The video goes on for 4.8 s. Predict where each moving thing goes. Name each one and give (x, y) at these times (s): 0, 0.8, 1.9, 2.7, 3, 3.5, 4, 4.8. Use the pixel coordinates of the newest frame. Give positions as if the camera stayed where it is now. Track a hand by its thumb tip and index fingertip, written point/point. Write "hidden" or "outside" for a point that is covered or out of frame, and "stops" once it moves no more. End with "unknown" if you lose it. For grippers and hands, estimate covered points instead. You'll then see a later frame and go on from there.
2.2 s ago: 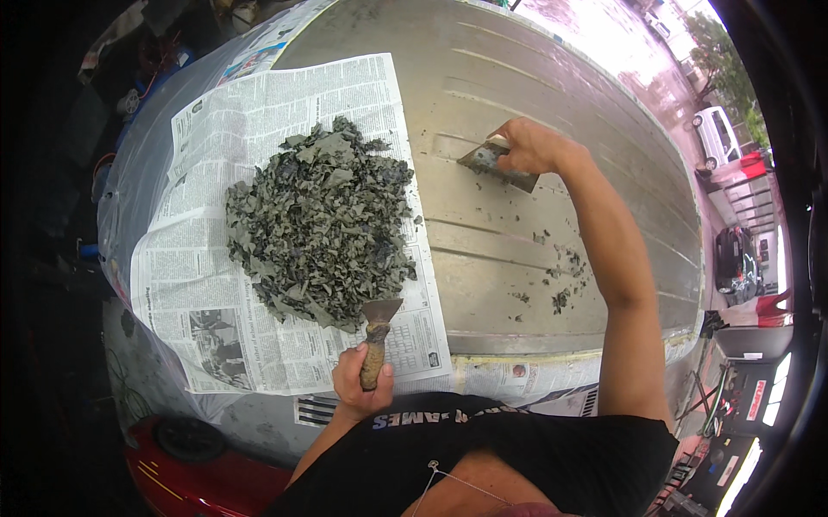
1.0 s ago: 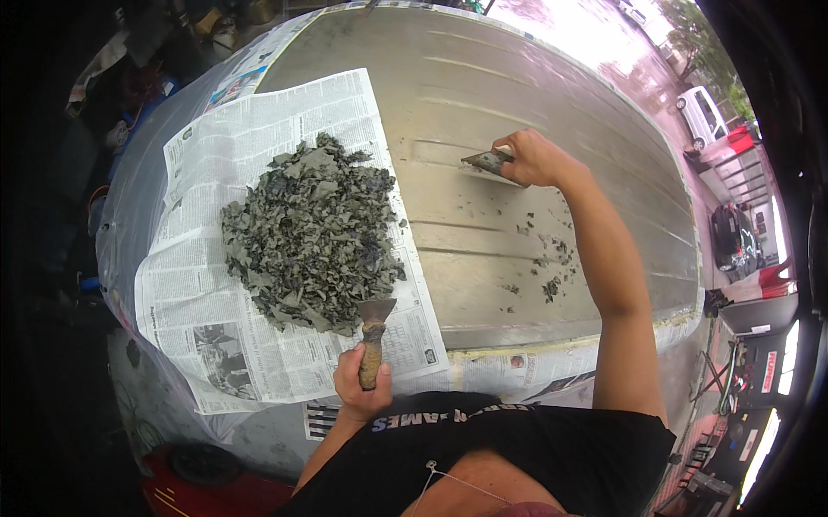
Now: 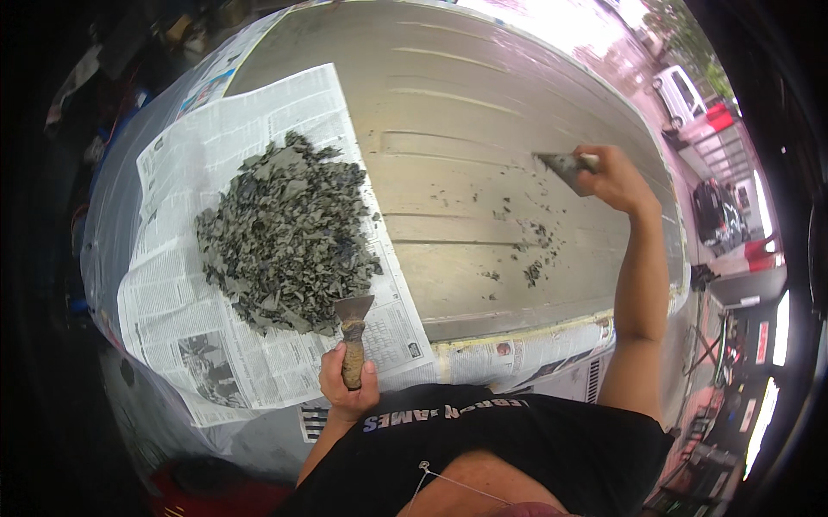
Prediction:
narrow putty knife with wooden handle: (353, 340) (216, 296) (250, 289) (199, 347) (169, 363) (188, 318) (348, 326) (355, 338)
wide flat metal scraper: (567, 167) (340, 246) (311, 250) (288, 245) (267, 219) (543, 242) (563, 169) (522, 161)
left hand: (369, 363)/(340, 344) (221, 342)/(206, 302) (249, 319)/(245, 293) (212, 370)/(188, 349) (188, 388)/(158, 369) (195, 341)/(178, 321) (359, 359)/(327, 329) (369, 364)/(344, 345)
right hand: (581, 179)/(573, 165) (353, 255)/(348, 234) (319, 253)/(312, 235) (294, 246)/(296, 208) (280, 229)/(292, 179) (556, 239)/(560, 224) (574, 184)/(565, 168) (546, 165)/(526, 153)

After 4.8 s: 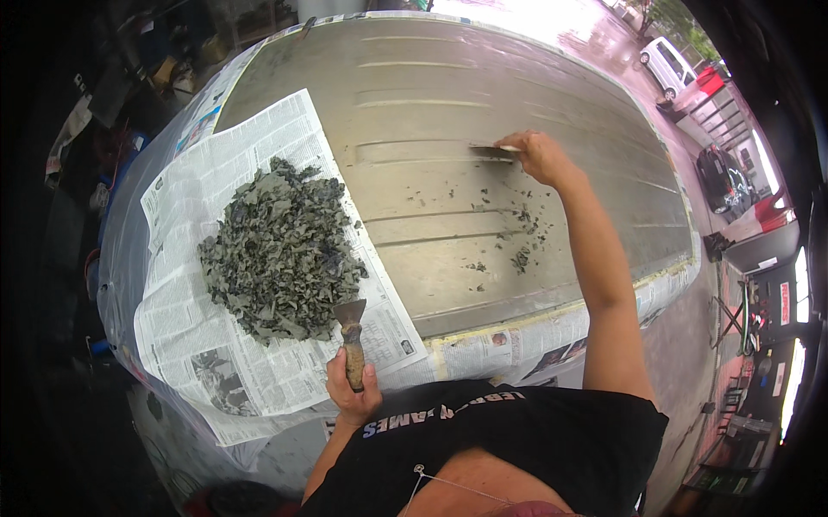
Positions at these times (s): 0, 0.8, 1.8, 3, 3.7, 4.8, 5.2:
wide flat metal scraper: (498, 153) (528, 165) (514, 174) (529, 163) (521, 159) (495, 194) (471, 177)
right hand: (522, 152)/(501, 144) (549, 163)/(531, 158) (543, 191)/(514, 173) (549, 168)/(528, 161) (541, 156)/(523, 151) (529, 194)/(501, 188) (496, 174)/(468, 172)

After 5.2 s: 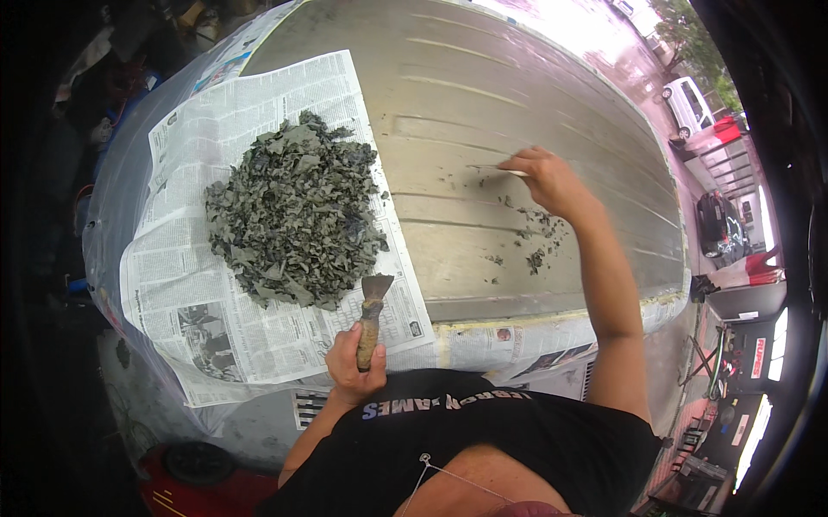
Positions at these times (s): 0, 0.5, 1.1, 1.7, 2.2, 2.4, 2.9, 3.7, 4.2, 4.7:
wide flat metal scraper: (505, 172) (522, 205) (497, 167) (555, 174) (560, 233) (577, 200) (556, 233) (568, 233) (561, 240) (598, 252)
right hand: (530, 174)/(503, 166) (557, 212)/(525, 207) (530, 170)/(502, 164) (573, 181)/(562, 173) (584, 240)/(567, 231) (593, 209)/(583, 197) (582, 245)/(566, 234) (584, 236)/(572, 226) (582, 245)/(570, 233) (605, 252)/(612, 239)

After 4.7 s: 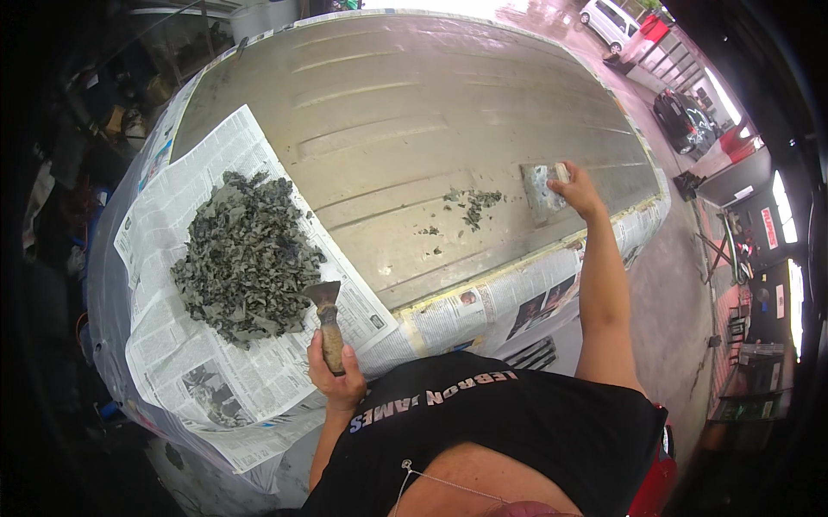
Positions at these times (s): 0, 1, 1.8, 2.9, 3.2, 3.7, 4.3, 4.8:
narrow putty knife with wooden handle: (329, 324) (436, 208) (253, 252) (176, 310) (198, 317) (186, 329) (167, 319) (201, 336)
wide flat metal scraper: (543, 185) (495, 199) (325, 199) (240, 274) (226, 246) (226, 190) (494, 165) (466, 195)
left hand: (344, 348)/(316, 331) (439, 211)/(431, 209) (258, 259)/(242, 250) (171, 325)/(167, 316) (192, 325)/(191, 323) (181, 340)/(174, 336) (168, 336)/(161, 330) (204, 356)/(195, 348)
right hand: (549, 182)/(552, 167) (499, 202)/(511, 184) (329, 195)/(333, 165) (247, 271)/(247, 252) (241, 251)/(243, 233) (235, 196)/(245, 174) (507, 170)/(503, 159) (497, 200)/(475, 189)

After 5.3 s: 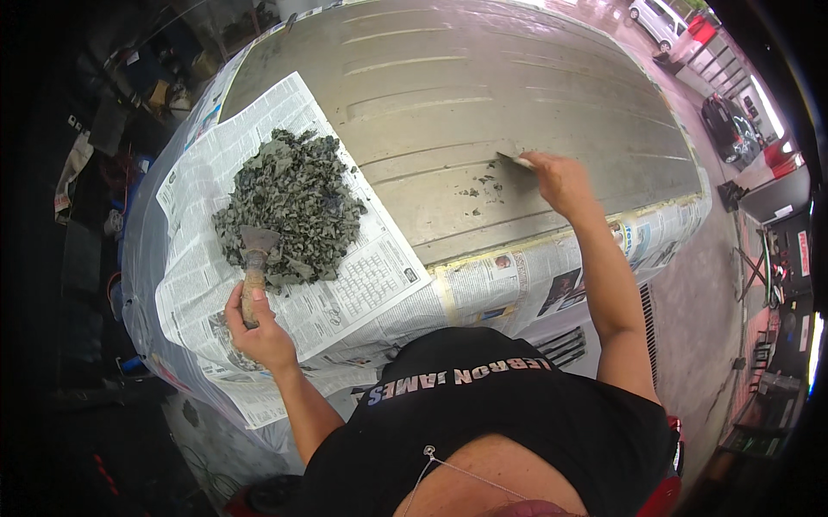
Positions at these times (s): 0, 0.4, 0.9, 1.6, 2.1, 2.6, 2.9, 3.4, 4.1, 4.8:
narrow putty knife with wooden handle: (255, 274) (277, 271) (285, 274) (288, 275) (289, 276) (298, 273) (294, 276) (297, 274) (303, 268) (357, 247)
wide flat metal scraper: (516, 165) (513, 171) (509, 175) (521, 163) (527, 161) (467, 159) (478, 182) (470, 171) (478, 180) (533, 167)
left hand: (252, 291)/(241, 285) (276, 293)/(264, 284) (285, 295)/(272, 285) (289, 296)/(277, 287) (290, 296)/(277, 288) (297, 294)/(283, 284) (295, 296)/(283, 287) (296, 292)/(284, 284) (301, 291)/(289, 282) (347, 258)/(341, 253)
right hand: (540, 167)/(525, 157) (535, 176)/(526, 166) (534, 172)/(520, 166) (544, 161)/(530, 153) (545, 159)/(533, 150) (492, 156)/(474, 148) (507, 178)/(484, 175) (503, 170)/(478, 163) (514, 183)/(491, 178) (544, 171)/(539, 150)

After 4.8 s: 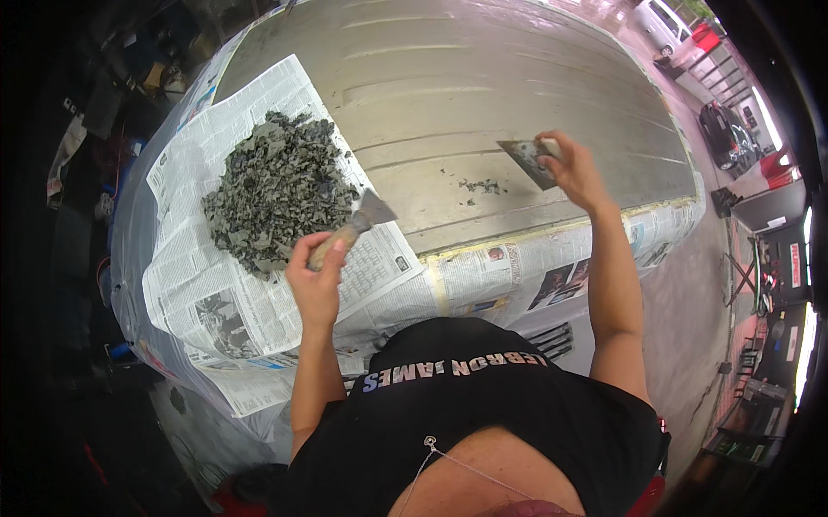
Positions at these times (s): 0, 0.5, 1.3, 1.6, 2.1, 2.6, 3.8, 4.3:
narrow putty knife with wooden handle: (349, 231) (419, 208) (404, 208) (215, 227) (224, 232) (343, 250) (370, 212) (234, 267)
wide flat metal scraper: (532, 159) (545, 169) (426, 146) (301, 145) (491, 142) (472, 163) (440, 172) (291, 182)
left hand: (340, 242)/(333, 237) (420, 211)/(406, 210) (412, 217)/(387, 213) (226, 236)/(208, 240) (227, 247)/(210, 250) (341, 264)/(325, 257) (371, 228)/(353, 222) (233, 277)/(223, 281)
right hand: (543, 164)/(539, 143) (549, 162)/(546, 148) (432, 139)/(424, 125) (314, 131)/(314, 113) (496, 137)/(488, 129) (472, 157)/(458, 150) (436, 161)/(424, 151) (292, 168)/(292, 154)

